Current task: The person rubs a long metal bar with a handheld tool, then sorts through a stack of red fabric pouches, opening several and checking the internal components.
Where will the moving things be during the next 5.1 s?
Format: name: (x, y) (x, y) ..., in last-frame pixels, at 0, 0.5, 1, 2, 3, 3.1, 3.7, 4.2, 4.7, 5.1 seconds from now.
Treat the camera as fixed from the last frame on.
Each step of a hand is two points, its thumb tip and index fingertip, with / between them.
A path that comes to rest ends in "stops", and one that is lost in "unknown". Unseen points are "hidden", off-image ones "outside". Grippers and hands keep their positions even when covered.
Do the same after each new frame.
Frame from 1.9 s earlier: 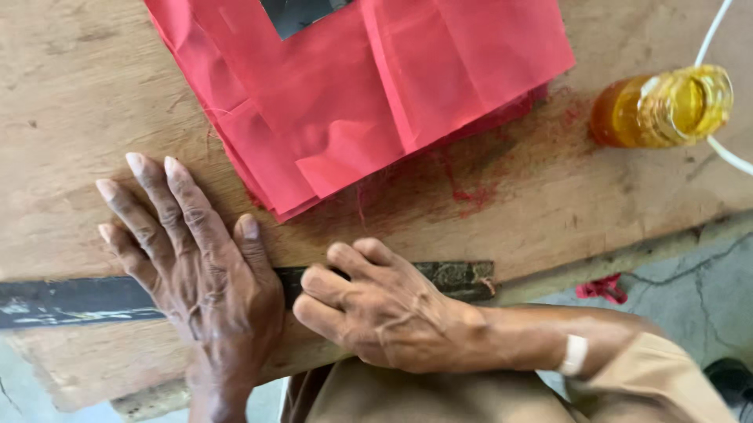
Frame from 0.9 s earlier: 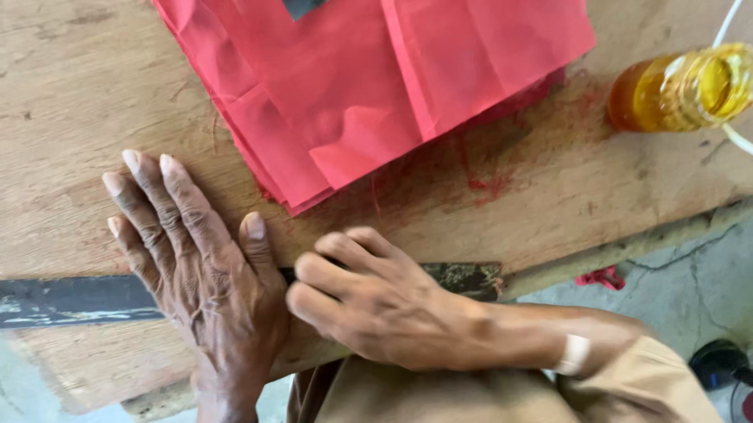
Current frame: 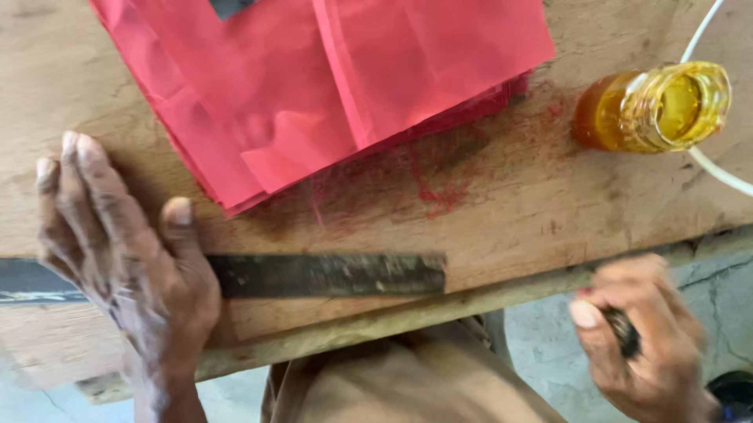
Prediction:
long dark metal bar: (235, 276) (200, 276) (223, 279) (221, 284) (210, 267) (185, 272) (219, 273) (224, 290) (235, 291) (209, 279)
small round scrubbing tool: (620, 330) (239, 297) hidden hidden hidden hidden (546, 267) (439, 261) (342, 254) (270, 250)
left hand: (174, 183)/(83, 120) (171, 220)/(80, 163) (173, 217)/(102, 158) (163, 214)/(76, 162) (121, 195)/(17, 149) (135, 201)/(27, 158) (139, 187)/(28, 140) (162, 213)/(67, 166) (168, 208)/(69, 154) (145, 199)/(31, 154)
right hand: (569, 285)/(588, 287) (223, 330)/(219, 308) (340, 329)/(328, 314) (268, 311)/(256, 297) (259, 303)/(251, 284) (220, 294)/(211, 280) (485, 256)/(498, 248) (275, 322)/(254, 311) (491, 299)/(481, 283) (259, 297)/(245, 291)

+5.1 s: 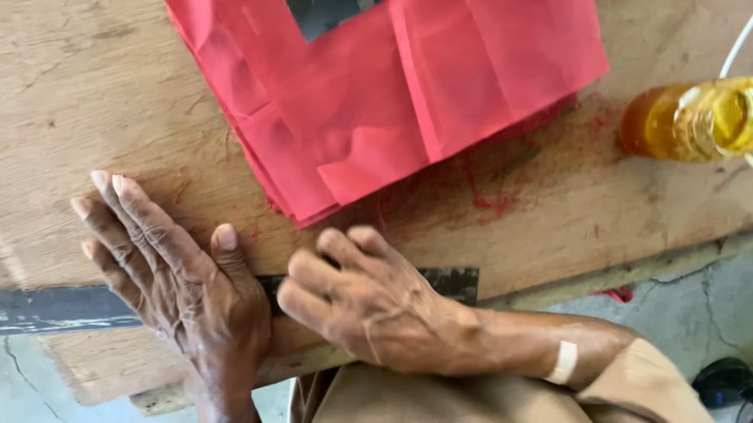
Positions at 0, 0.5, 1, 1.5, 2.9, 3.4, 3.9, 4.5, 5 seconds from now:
long dark metal bar: (271, 293) (288, 292) (277, 291) (293, 292) (194, 323) outside outside (86, 325) (274, 297)
small round scrubbing tool: (329, 263) (334, 266) (338, 268) hidden (457, 299) (434, 379) (462, 338) (294, 297) hidden
left hand: (221, 219)/(112, 179) (222, 208)/(128, 170) (226, 215)/(117, 176) (228, 212)/(134, 171) (227, 278)/(149, 217) (428, 401)/(418, 326) (395, 371)/(387, 300) (221, 214)/(105, 171) (220, 207)/(130, 159)
right hand: (321, 309)/(310, 304) (516, 306)/(507, 288) (326, 313)/(319, 300) (482, 303)/(488, 290) (416, 336)/(448, 290) (450, 418)/(435, 331) (441, 357)/(455, 309) (295, 325)/(279, 312) (493, 290)/(494, 276)

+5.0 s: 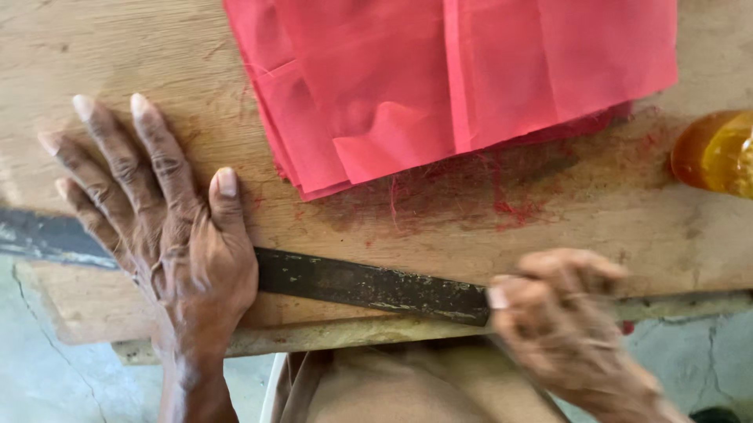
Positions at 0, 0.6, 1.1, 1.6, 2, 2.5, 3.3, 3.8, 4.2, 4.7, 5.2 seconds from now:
long dark metal bar: (271, 271) (265, 279) (268, 277) (270, 275) (271, 275) (271, 272) (257, 245) (265, 248) (257, 240) (279, 242) (261, 240)
small round scrubbing tool: hidden hidden (577, 334) (593, 326) (607, 319) hidden hidden hidden hidden (573, 306) hidden
left hand: (227, 168)/(140, 104) (210, 174)/(124, 111) (219, 181)/(126, 111) (211, 165)/(116, 110) (214, 169)/(114, 110) (215, 166)/(108, 115) (218, 167)/(136, 92) (223, 159)/(138, 85) (220, 170)/(135, 96) (214, 164)/(134, 94) (231, 177)/(145, 103)
right hand: (499, 299)/(503, 284) (354, 292)/(350, 280) (524, 304)/(535, 281) (391, 300)/(387, 285) (540, 297)/(556, 280) (439, 312)/(436, 299) (309, 295)/(301, 286) (539, 290)/(551, 277) (313, 308)/(293, 289) (551, 292)/(543, 274) (341, 300)/(324, 282)

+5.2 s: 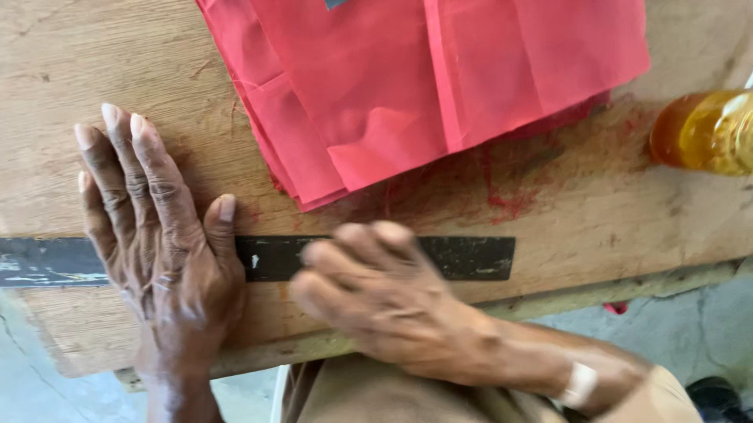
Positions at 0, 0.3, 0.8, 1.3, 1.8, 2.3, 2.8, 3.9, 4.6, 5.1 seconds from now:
long dark metal bar: (256, 258) (262, 262) (256, 258) (269, 256) (204, 260) (306, 238) (328, 246) (311, 253) (283, 278) (273, 273)
small round scrubbing tool: hidden hidden hidden (582, 278) (463, 292) (702, 277) hidden (536, 286) hidden hidden
left hand: (223, 199)/(134, 133) (224, 192)/(142, 126) (225, 191)/(125, 129) (225, 189)/(133, 122) (145, 200)/(77, 138) (150, 185)/(17, 131) outside (110, 168)/outside (134, 189)/(17, 131) (145, 191)/(22, 132)
right hand: (339, 311)/(321, 294) (494, 304)/(487, 290) (332, 311)/(316, 297) (521, 279)/(528, 259) (448, 283)/(443, 265) (639, 260)/(653, 252) (112, 314)/(107, 282) (474, 280)/(510, 252) (341, 285)/(331, 269) (370, 303)/(367, 295)

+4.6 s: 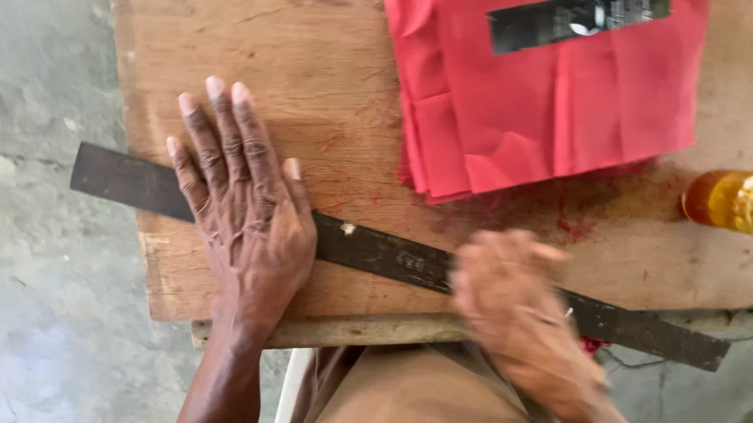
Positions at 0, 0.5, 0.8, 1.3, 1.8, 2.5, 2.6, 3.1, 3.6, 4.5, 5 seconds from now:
long dark metal bar: (400, 258) (391, 253) (399, 256) (408, 260) (422, 265) (445, 272) (453, 273) (410, 257) (401, 258) (405, 265) (413, 263)
small round scrubbing tool: hidden hidden hidden (546, 313) (633, 291) (581, 297) (574, 298) (538, 302) (519, 298) (486, 290) (632, 318)
left hand: (292, 159)/(237, 91) (297, 162)/(235, 93) (294, 160)/(234, 94) (294, 156)/(238, 98) (354, 194)/(318, 130) (315, 176)/(273, 109) (313, 178)/(270, 115) (313, 176)/(267, 110) (300, 175)/(261, 108) (299, 173)/(252, 109) (302, 162)/(249, 91)
right hand: (443, 274)/(445, 257) (452, 299)/(457, 289) (360, 269)/(373, 248) (511, 310)/(539, 281) (637, 272)/(626, 261) (328, 261)/(328, 235) (352, 263)/(352, 252) (499, 285)/(502, 274) (419, 281)/(421, 270) (438, 275)/(446, 265) (580, 305)/(612, 284)

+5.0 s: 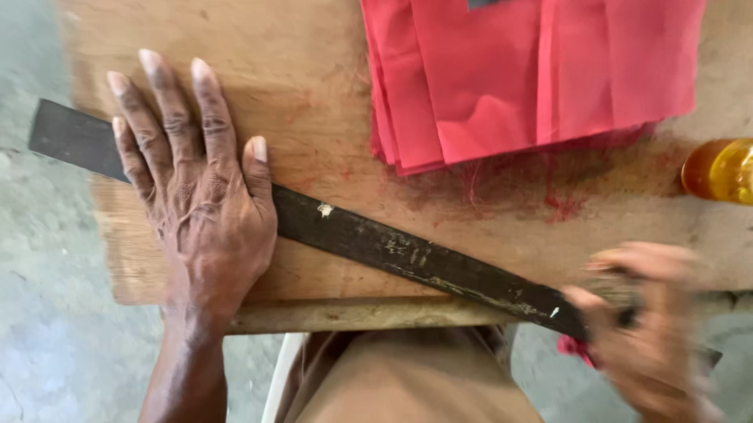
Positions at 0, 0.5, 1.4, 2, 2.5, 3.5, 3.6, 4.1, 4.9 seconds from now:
long dark metal bar: (382, 247) (370, 240) (355, 237) (394, 226) (354, 212) (344, 208) (346, 206) (331, 208) (351, 209)
small round scrubbing tool: (614, 296) hidden hidden hidden hidden (558, 225) (557, 229) (456, 228) (474, 276)
left hand: (257, 142)/(190, 64) (248, 135)/(186, 53) (270, 112)/(208, 34) (245, 128)/(173, 56) (247, 120)/(195, 46) (253, 126)/(191, 59) (255, 126)/(190, 57) (235, 121)/(172, 47) (268, 110)/(182, 34)
right hand: (560, 285)/(593, 261) (305, 252)/(298, 234) (474, 315)/(484, 302) (283, 243)/(287, 222) (410, 277)/(400, 262) (585, 219)/(582, 189) (594, 196)/(563, 195) (439, 222)/(438, 194) (464, 271)/(473, 259)

